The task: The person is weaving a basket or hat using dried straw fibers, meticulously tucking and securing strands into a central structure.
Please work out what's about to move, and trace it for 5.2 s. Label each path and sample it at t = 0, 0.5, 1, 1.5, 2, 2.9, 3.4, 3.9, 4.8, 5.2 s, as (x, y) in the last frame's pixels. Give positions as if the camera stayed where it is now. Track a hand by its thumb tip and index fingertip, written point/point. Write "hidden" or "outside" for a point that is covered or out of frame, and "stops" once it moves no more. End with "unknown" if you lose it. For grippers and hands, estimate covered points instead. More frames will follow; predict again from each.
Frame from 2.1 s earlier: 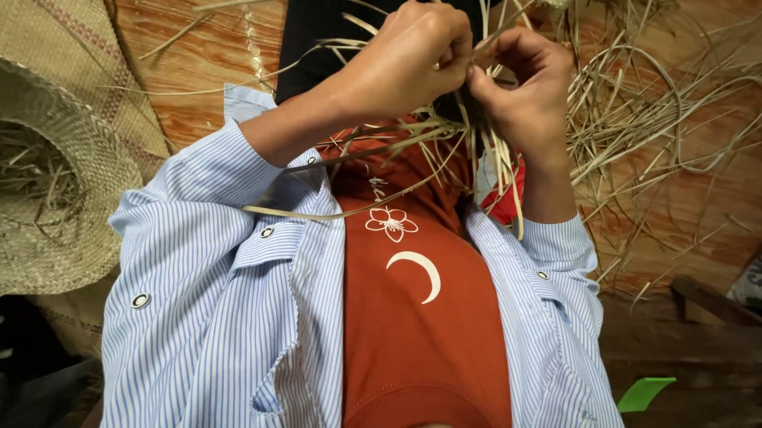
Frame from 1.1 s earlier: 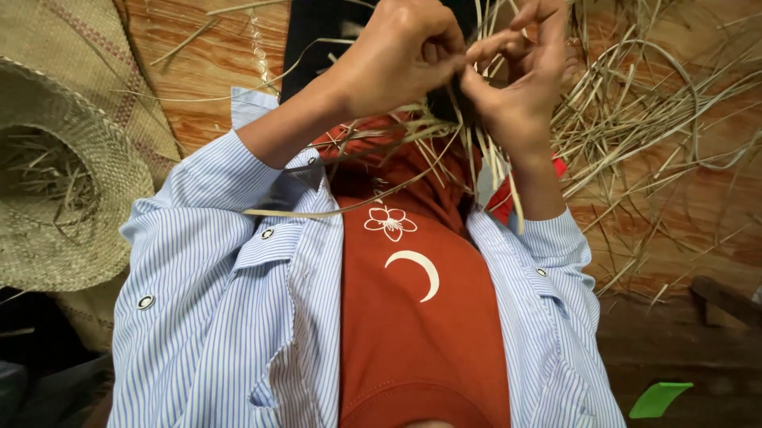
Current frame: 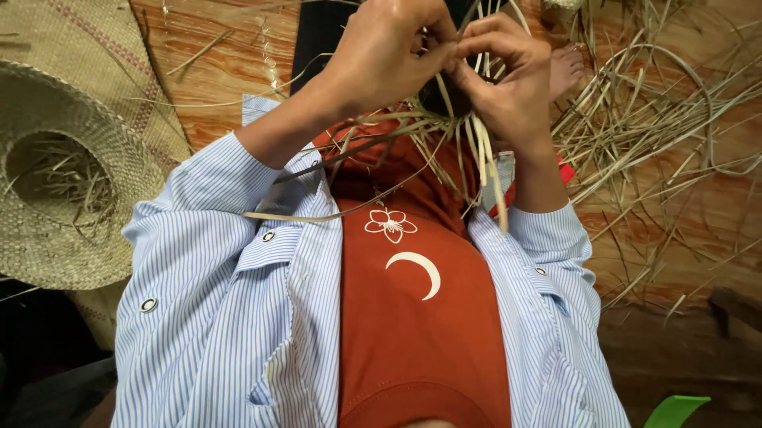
partly woven straw piece with loose strands: (446, 93) (440, 89) (444, 79) (471, 80) (469, 83) (453, 101) (458, 94) (455, 94) (422, 90) (430, 84)
left hand: (450, 50)/(444, 49) (459, 18)/(461, 22) (483, 1)/(473, 11) (496, 30)/(498, 21) (494, 21)/(489, 22) (472, 58)/(479, 54) (476, 40)/(493, 20) (469, 63)/outside (461, 8)/(431, 22) (419, 69)/(424, 46)
right hand: (445, 61)/(449, 53) (441, 66)/(439, 58) (462, 49)/(473, 35) (509, 24)/(509, 15) (504, 19)/(504, 15) (498, 44)/(500, 30) (488, 49)/(488, 28) (500, 41)/(487, 37) (466, 4)/(472, 10) (448, 29)/(453, 17)

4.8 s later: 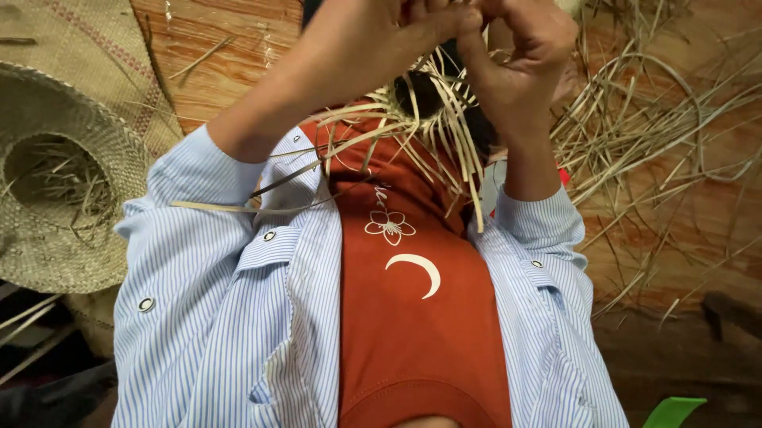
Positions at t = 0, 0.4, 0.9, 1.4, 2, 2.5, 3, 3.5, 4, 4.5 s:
partly woven straw piece with loose strands: (423, 93) (430, 86) outside outside outside (464, 85) (460, 97) (458, 106) (448, 108) (450, 104)
left hand: (461, 12)/(432, 26) (420, 72)/(424, 49) outside outside outside (461, 55)/(476, 55) (468, 69)/(477, 52) (444, 103)/(457, 104) (450, 97)/(453, 91) (450, 84)/(464, 73)
right hand: (466, 8)/(472, 14) (449, 32)/(454, 21) outside outside (478, 61)/(560, 17) (649, 135)/(648, 100) (489, 82)/(489, 78) (489, 84)/(491, 80) (476, 81)/(480, 79) (472, 79)/(474, 77)

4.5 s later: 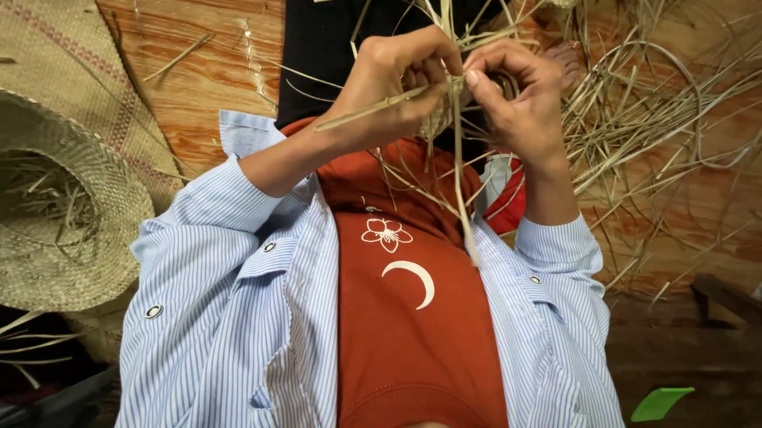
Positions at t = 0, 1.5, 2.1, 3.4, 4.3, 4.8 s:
left hand: (441, 86)/(453, 74) (440, 81)/(446, 69) (444, 82)/(453, 71) (460, 92)/(478, 83) (438, 96)/(452, 87) (459, 94)/(462, 84)
right hand: (465, 78)/(466, 75) (463, 86)/(462, 75) (460, 82)/(458, 81) (467, 102)/(466, 86) (463, 113)/(468, 94) (459, 110)/(464, 97)

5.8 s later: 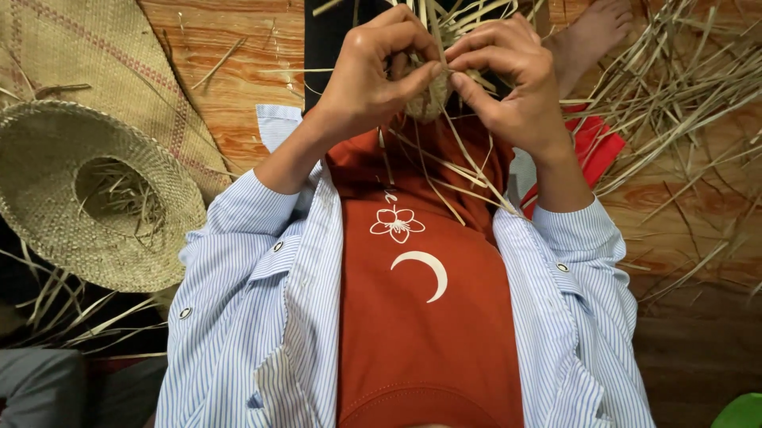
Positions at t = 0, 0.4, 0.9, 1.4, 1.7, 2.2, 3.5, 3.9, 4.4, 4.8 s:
left hand: (435, 70)/(432, 67) (420, 69)/(434, 62) (429, 67)/(435, 62) (435, 68)/(439, 59) (436, 68)/(439, 65) (428, 66)/(434, 62) (422, 115)/(421, 111) (413, 77)/(412, 89) (402, 60)/(397, 76) (404, 64)/(401, 79)
right hand: (449, 80)/(453, 78) (457, 76)/(456, 73) (449, 74)/(449, 66) (440, 64)/(443, 45) (451, 59)/(453, 50) (447, 67)/(457, 64) (458, 66)/(456, 50) (458, 63)/(455, 52) (454, 63)/(450, 61) (455, 52)/(450, 64)

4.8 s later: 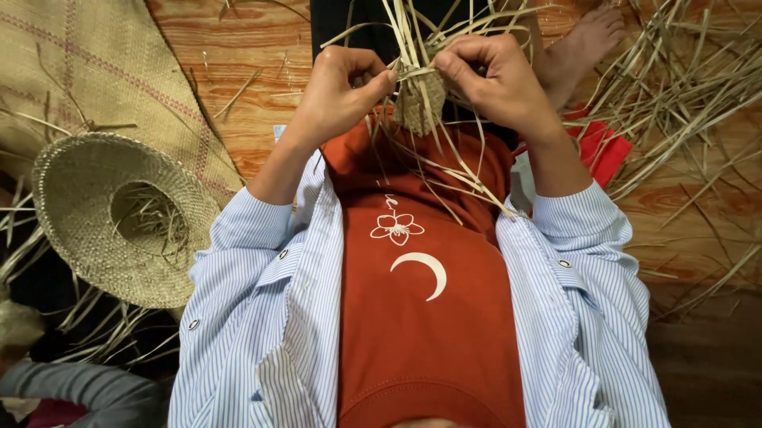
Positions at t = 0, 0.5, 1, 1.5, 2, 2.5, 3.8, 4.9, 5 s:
partly woven straw piece with loose strands: (419, 95) (418, 97) (413, 98) (410, 98) (412, 94) (410, 93) (406, 93) (429, 64) (427, 62)
left hand: (391, 78)/(390, 92) (407, 79)/(403, 93) (403, 79)/(405, 68) (403, 68)/(408, 62) (401, 65)/(400, 61) (399, 66)/(400, 54) (374, 115)/(377, 123) (422, 74)/(407, 69) (428, 78)/(411, 78)
right hand: (436, 64)/(434, 74) (434, 63)/(432, 75) (434, 77)/(428, 71) (427, 80)/(421, 71) (424, 66)/(418, 59) (421, 64)/(415, 60) (426, 75)/(418, 63) (443, 71)/(431, 43) (440, 73)/(432, 46)

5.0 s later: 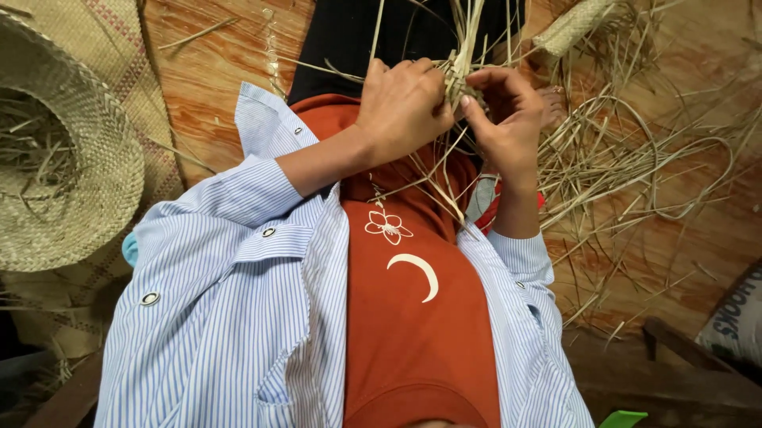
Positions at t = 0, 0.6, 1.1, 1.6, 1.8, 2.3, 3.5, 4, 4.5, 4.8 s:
partly woven straw piece with loose strands: (455, 88) (445, 105) (436, 99) (429, 106) (430, 108) (437, 107) (433, 105) (437, 106) (441, 108) (449, 109)
left hand: (447, 102)/(430, 94) (452, 75)/(466, 72) (455, 76)/(460, 78) (449, 78)/(455, 79) (449, 78)/(449, 80) (454, 86)/(464, 84) (455, 86)/(459, 82) (458, 87)/(459, 83) (463, 92)/(467, 89) (468, 85)/(464, 83)
right hand: (464, 103)/(472, 78) (469, 104)/(471, 88) (474, 90)/(475, 81) (478, 87)/(477, 87) (473, 90)/(473, 90) (473, 94)/(480, 85) (470, 106)/(481, 96) (468, 105)/(477, 95) (474, 104)/(487, 104) (486, 101)/(497, 97)

